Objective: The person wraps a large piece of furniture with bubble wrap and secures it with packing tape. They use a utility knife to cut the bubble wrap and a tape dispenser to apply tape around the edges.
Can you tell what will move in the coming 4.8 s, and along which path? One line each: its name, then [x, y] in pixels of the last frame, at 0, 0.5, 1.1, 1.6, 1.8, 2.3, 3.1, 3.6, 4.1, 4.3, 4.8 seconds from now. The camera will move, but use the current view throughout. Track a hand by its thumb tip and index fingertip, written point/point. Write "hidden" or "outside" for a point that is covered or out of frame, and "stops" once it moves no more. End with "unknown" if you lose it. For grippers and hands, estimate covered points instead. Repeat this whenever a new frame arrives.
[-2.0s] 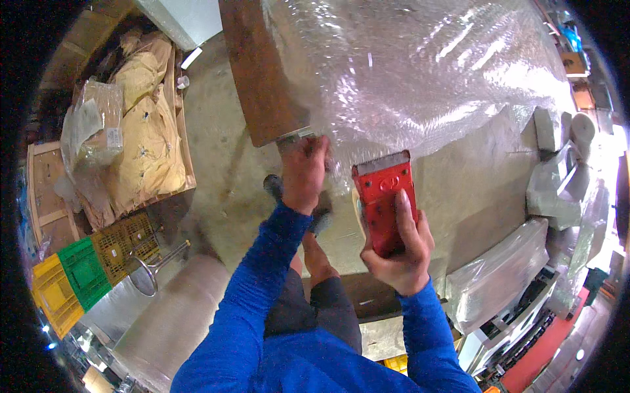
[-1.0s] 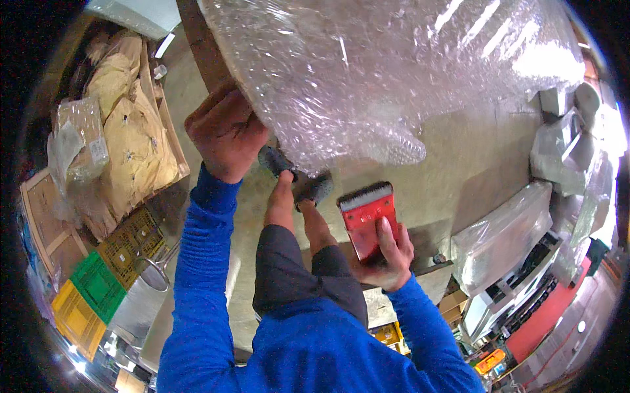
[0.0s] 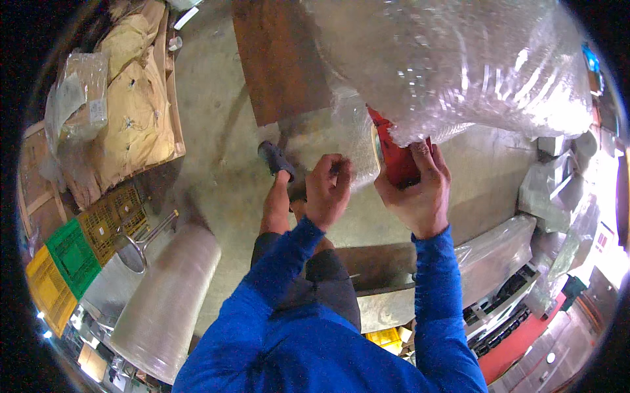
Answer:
red tape dispenser with tape roll: [394, 155] [436, 170] [441, 224] [366, 215] [340, 153] [336, 148] [370, 266] [386, 346] [389, 199] [364, 198] [344, 144]
large bubble wrap sheet: [453, 64] [466, 45] [468, 61] [418, 80] [400, 74] [437, 89] [569, 100] [600, 93] [600, 93] [600, 93] [435, 17]
left hand: [347, 165]/[344, 165] [353, 139]/[372, 123] [352, 120]/[364, 108] [272, 120]/[287, 92] [286, 134]/[275, 101] [290, 139]/[276, 110] [334, 113]/[325, 101] [374, 248]/[375, 257] outside outside [303, 111]/[323, 124]
right hand: [391, 169]/[406, 133] [434, 175]/[422, 131] [442, 268]/[465, 193] [352, 251]/[380, 208] [329, 194]/[352, 152] [324, 165]/[344, 120] [354, 296]/[386, 263] [381, 356]/[401, 357] [355, 243]/[419, 189] [345, 228]/[381, 188] [324, 161]/[349, 122]

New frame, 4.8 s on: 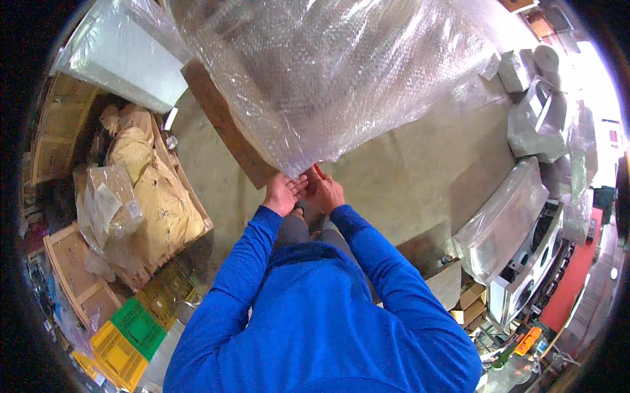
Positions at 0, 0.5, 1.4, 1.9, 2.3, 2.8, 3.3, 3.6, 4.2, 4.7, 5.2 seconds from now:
red tape dispenser with tape roll: [313, 180] [326, 184] outside outside stops
large bubble wrap sheet: [325, 74] [340, 32] [390, 7] outside [460, 4] [483, 6] [455, 0] [459, 3] [446, 7] [416, 11] [426, 5]
left hand: [281, 170]/[297, 172] [296, 166]/[294, 152] [435, 113]/[422, 106] [446, 79]/[442, 77] [461, 91]/[458, 88] [471, 70]/[470, 69] [464, 74]/[460, 75] [460, 79]/[450, 78] [466, 82]/[458, 81] [471, 95]/[459, 93] [434, 88]/[418, 84]
right hand: [306, 195]/[311, 165] [297, 185]/[304, 183] [436, 6]/outside [474, 45]/[460, 44] [473, 54]/[469, 65] [467, 40]/[459, 41] [449, 54]/[440, 59] [466, 63]/[451, 56] [463, 60]/[450, 56] [428, 78]/[420, 76] [455, 80]/[450, 70]

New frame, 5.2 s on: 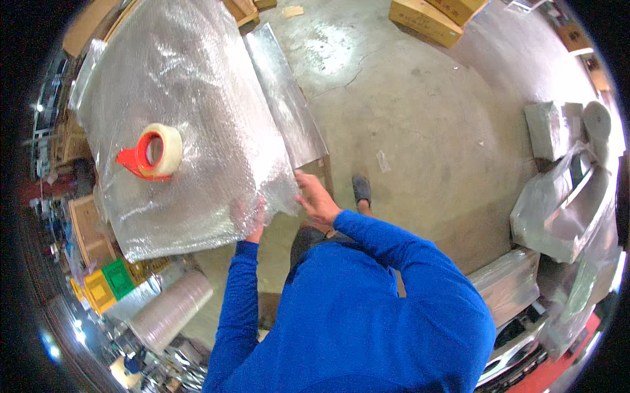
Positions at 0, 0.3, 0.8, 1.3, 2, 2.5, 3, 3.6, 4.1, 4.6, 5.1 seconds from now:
large bubble wrap sheet: [182, 133] [183, 124] [181, 127] [178, 122] [181, 127] [180, 144] [187, 148] [184, 133] [179, 132] stops
left hand: [262, 201]/[248, 193] [266, 199]/[253, 190] [273, 193]/[269, 186] [262, 211]/[254, 202] [256, 219]/[248, 208] [268, 210]/[264, 194] [255, 199]/[249, 191] [254, 190]/[250, 178] [260, 209]/[250, 196] [221, 230]/[212, 220] [295, 251]/[285, 242]
right hand: [293, 193]/[294, 177] [264, 183]/[266, 175] [307, 155]/[298, 159] [273, 170]/[277, 182] [276, 177]/[271, 183] [279, 187]/[283, 183] [286, 186]/[296, 180] [283, 171]/[278, 176] [271, 159]/[269, 164] [285, 192]/[283, 193] [292, 194]/[291, 195]

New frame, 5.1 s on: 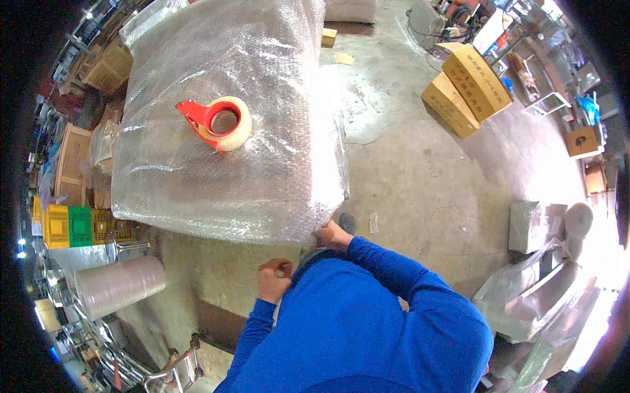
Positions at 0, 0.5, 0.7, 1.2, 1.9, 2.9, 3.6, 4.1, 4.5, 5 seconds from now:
red tape dispenser with tape roll: [219, 124] [219, 124] [219, 124] [219, 124] [219, 124] [221, 119] [314, 231] [307, 236] [307, 223] [310, 226]
large bubble wrap sheet: [228, 123] [233, 122] [233, 120] [221, 123] [224, 135] [202, 125] [224, 143] [224, 143] [224, 143] [221, 135]
left hand: [294, 272]/[285, 261] [317, 207]/[315, 208] [296, 207]/[290, 202] [276, 223]/[273, 215] [301, 218]/[302, 217] [319, 213]/[316, 217] [279, 235]/[283, 227] [298, 233]/[298, 232] [282, 169]/[279, 161] [289, 225]/[291, 213]
right hand: [305, 221]/[303, 222] [306, 233]/[306, 233] [308, 231]/[306, 229] [300, 205]/[294, 210] [311, 177]/[299, 184] [227, 133]/[224, 113] [295, 242]/[328, 231] [294, 243]/[322, 233] [302, 240]/[311, 218] [306, 246]/[316, 219]

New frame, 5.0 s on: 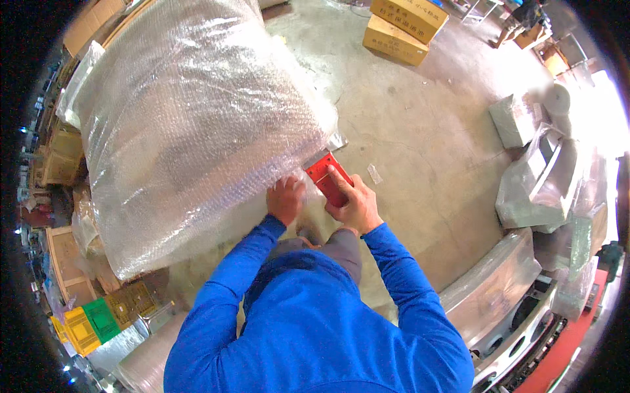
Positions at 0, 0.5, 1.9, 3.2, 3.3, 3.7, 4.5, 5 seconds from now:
red tape dispenser with tape roll: [329, 178] [324, 187] [366, 205] [325, 134] [327, 134] [328, 138] [387, 123] [373, 156]
large bubble wrap sheet: [197, 133] [203, 122] [217, 96] stops
left hand: [303, 197]/[299, 184] [291, 168]/[287, 164] [334, 171]/[330, 183] [281, 132]/[254, 113] [327, 145]/[305, 121] [318, 167]/[302, 143] [352, 134]/[358, 140] [317, 82]/[306, 83]
right hand: [333, 204]/[332, 167] [326, 211]/[328, 180] [364, 232]/[370, 195] [345, 144]/[318, 133] [349, 145]/[320, 133] [345, 145]/[320, 139] [409, 138]/[382, 117] [384, 164]/[364, 139]

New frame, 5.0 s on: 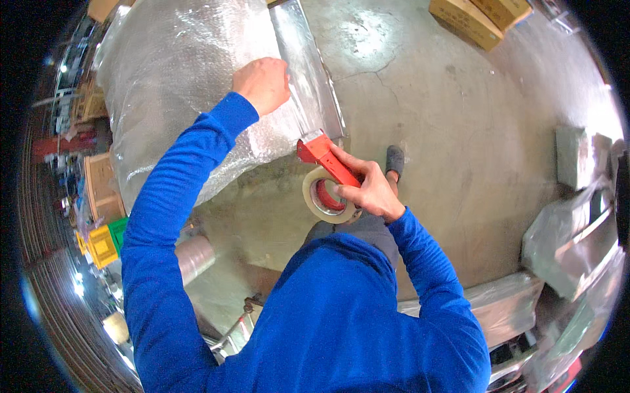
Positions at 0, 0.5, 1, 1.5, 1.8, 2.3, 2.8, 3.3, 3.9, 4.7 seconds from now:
red tape dispenser with tape roll: [328, 177] [291, 195] [263, 196] [310, 197] [308, 187] [297, 71] [308, 83] [316, 77] [296, 7] outside
left hand: [285, 75]/[274, 75] [270, 88]/[270, 82] [276, 140]/[292, 121] [258, 206]/[263, 189] [278, 144]/[290, 153] [255, 74]/[263, 81] [207, 79]/[191, 62] [294, 98]/[285, 96] [266, 16]/[273, 20] outside
right hand: [337, 189]/[334, 148] [298, 205]/[303, 168] [265, 214]/[268, 184] [312, 224]/[314, 202] [324, 220]/[312, 171] [336, 99]/[289, 56] [331, 96]/[298, 79] [331, 88]/[316, 79] [334, 22]/outside outside

